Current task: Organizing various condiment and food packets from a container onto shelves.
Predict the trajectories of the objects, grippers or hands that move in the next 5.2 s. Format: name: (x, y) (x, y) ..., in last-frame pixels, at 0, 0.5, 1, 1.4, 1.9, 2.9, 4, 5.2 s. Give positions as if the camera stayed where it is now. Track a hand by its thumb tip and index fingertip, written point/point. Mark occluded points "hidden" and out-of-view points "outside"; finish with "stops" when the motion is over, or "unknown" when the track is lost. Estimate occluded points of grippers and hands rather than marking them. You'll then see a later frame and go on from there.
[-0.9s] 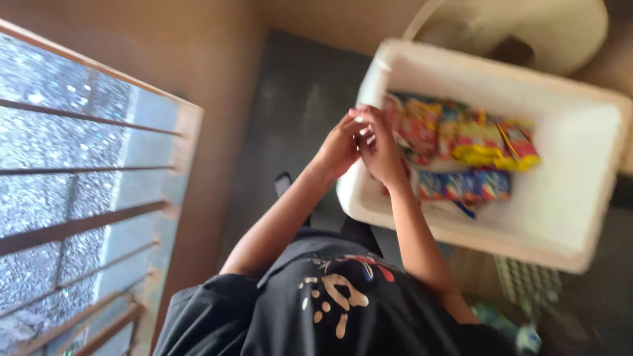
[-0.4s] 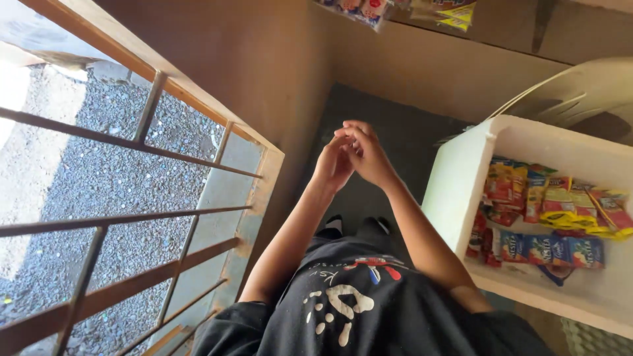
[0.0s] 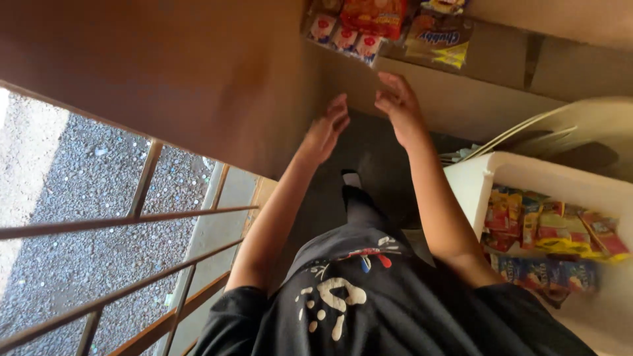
red Crispy Fry packet: (373, 12) outside outside outside (505, 11) (553, 103) (526, 225) (497, 264)
stack of red Crispy Fry packets: hidden hidden (415, 8) (406, 11) outside (610, 46) stops
left hand: (339, 107)/(343, 98) outside outside outside (485, 17)/(474, 3) (519, 96)/(510, 92) (522, 244)/(505, 201) (545, 164)/(546, 155)
right hand: (378, 100)/(381, 76) (423, 6)/outside (416, 4)/outside outside (520, 28)/(526, 10) (587, 112)/(595, 99) (563, 234)/(567, 230) (539, 169)/(534, 157)

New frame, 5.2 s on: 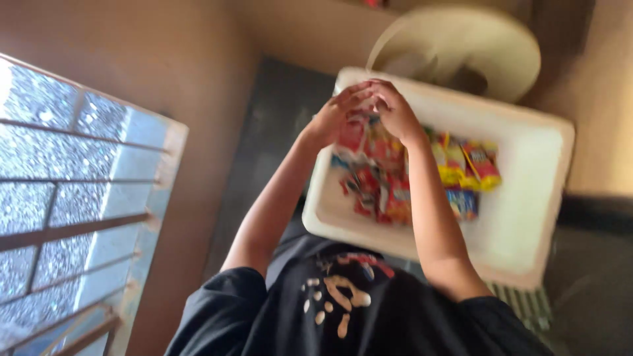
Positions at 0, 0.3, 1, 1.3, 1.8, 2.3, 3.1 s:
red Crispy Fry packet: outside outside outside outside (447, 111) (454, 171) hidden
left hand: (359, 95)/(369, 84) (307, 40)/(316, 34) (295, 11)/(316, 15) outside (407, 144)/(415, 145) (397, 185)/(399, 181) outside
right hand: (376, 102)/(366, 89) (328, 38)/outside (302, 41)/outside (312, 77)/(305, 34) (437, 148)/(455, 131) (461, 191)/(482, 173) (330, 11)/outside

